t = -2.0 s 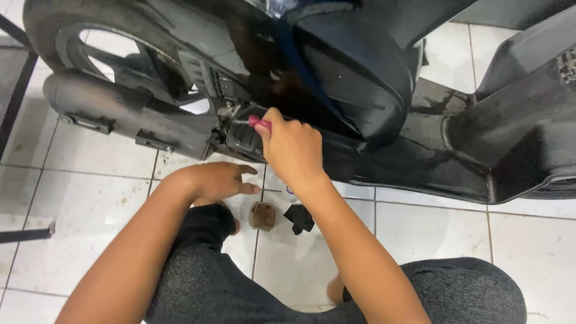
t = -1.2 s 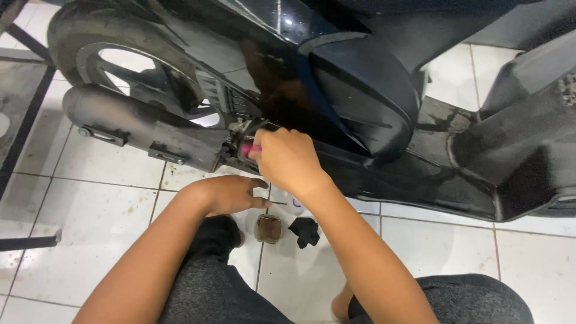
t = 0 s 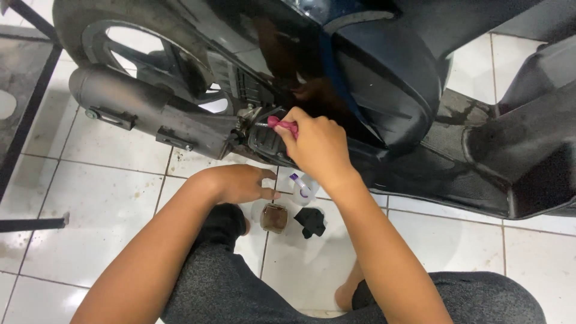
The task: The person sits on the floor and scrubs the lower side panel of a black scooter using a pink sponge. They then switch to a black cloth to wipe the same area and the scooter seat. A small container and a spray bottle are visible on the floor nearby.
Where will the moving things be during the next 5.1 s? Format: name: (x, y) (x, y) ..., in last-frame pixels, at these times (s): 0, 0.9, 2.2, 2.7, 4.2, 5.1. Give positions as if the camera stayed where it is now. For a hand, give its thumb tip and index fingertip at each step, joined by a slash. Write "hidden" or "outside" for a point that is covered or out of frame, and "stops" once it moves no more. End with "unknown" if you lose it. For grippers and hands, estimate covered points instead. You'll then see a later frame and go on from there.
pink sponge: (284, 126) (306, 170) (289, 141) (296, 147) (314, 144) (311, 153)
left hand: (280, 189)/(272, 177) (272, 188)/(268, 176) (270, 187)/(266, 177) (257, 188)/(253, 178) (264, 188)/(259, 177) (259, 188)/(253, 178)
right hand: (281, 130)/(287, 126) (298, 163)/(299, 168) (295, 144)/(300, 140) (301, 150)/(306, 147) (319, 152)/(319, 137) (310, 162)/(311, 151)

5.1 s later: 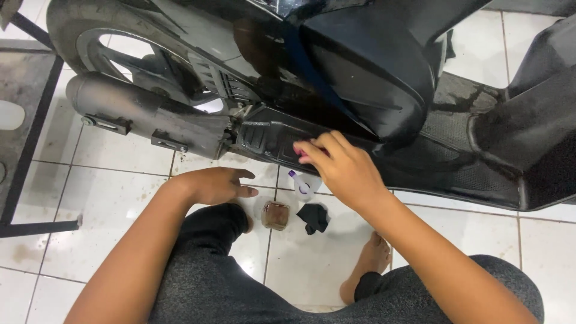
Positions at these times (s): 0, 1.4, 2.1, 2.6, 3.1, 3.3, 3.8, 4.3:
right hand: (301, 160)/(303, 147) (301, 162)/(296, 158) (287, 170)/(287, 163) (291, 154)/(295, 149) (297, 149)/(303, 135) (300, 148)/(305, 137) (297, 144)/(306, 138) (296, 159)/(304, 152)

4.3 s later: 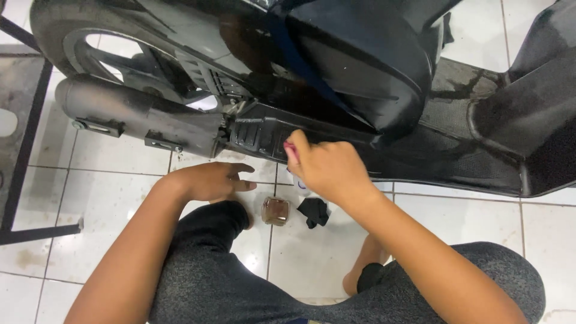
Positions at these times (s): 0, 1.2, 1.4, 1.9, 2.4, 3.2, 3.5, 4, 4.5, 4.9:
pink sponge: (291, 148) (290, 130) (319, 139) (294, 142) (311, 152) (326, 140) (329, 158) (339, 142) (346, 142) (344, 162)
right hand: (291, 154)/(300, 146) (281, 132)/(291, 125) (312, 140)/(322, 133) (285, 140)/(295, 137) (301, 147)/(308, 146) (316, 135)/(325, 137) (318, 155)/(328, 155) (331, 137)/(337, 140) (336, 138)/(345, 139) (333, 159)/(342, 158)

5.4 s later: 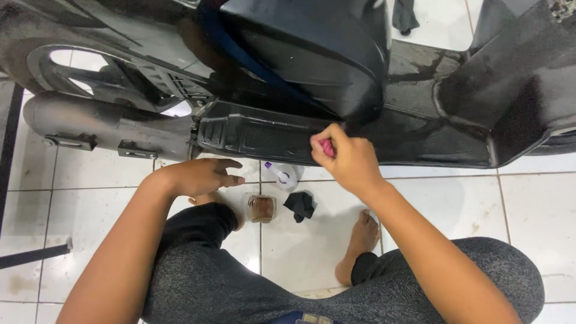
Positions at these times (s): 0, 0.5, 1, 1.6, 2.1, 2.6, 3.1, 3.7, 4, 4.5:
pink sponge: (327, 147) (336, 137) (340, 139) (344, 142) (348, 156) (363, 148) (366, 135) (372, 131) (382, 125) (389, 137)
right hand: (313, 147)/(323, 143) (326, 134)/(333, 134) (328, 135)/(339, 135) (335, 135)/(342, 138) (341, 147)/(346, 152) (354, 143)/(361, 149) (360, 130)/(367, 135) (367, 126)/(373, 130) (379, 121)/(383, 127) (381, 133)/(386, 136)

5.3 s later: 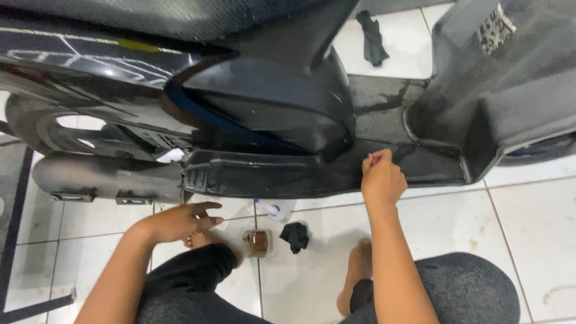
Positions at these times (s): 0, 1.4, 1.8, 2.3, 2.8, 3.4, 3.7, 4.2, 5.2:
pink sponge: (373, 160) (261, 195) (252, 185) (220, 182) (202, 193) (187, 201) (176, 183) (158, 179) hidden
left hand: (220, 219)/(218, 210) (214, 224)/(214, 211) (206, 224)/(203, 214) (202, 226)/(203, 212) (203, 223)/(206, 210) (204, 223)/(204, 214) (202, 226)/(204, 222) (197, 231)/(200, 229) (192, 235)/(197, 232)
right hand: (371, 158)/(376, 162) (279, 170)/(289, 178) (259, 167)/(271, 174) (246, 163)/(258, 167) (240, 170)/(253, 172) (224, 180)/(237, 182) (205, 165)/(219, 166) (191, 167)/(206, 167) (184, 182)/(201, 178)

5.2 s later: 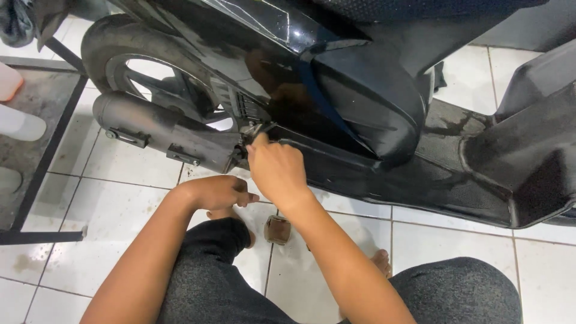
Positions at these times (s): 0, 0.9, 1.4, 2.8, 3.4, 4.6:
pink sponge: hidden (292, 221) (282, 228) (288, 225) stops
black cloth: (312, 234) (312, 234) (312, 234) (312, 234) (310, 235) (467, 77)
left hand: (246, 203)/(244, 202) (241, 204)/(237, 203) (238, 201)/(229, 198) (240, 203)/(243, 193) stops
right hand: (251, 149)/(264, 151) (288, 213)/(279, 210) (293, 237)/(278, 217) (292, 227)/(292, 226) (308, 241)/(316, 230) (434, 83)/(483, 43)

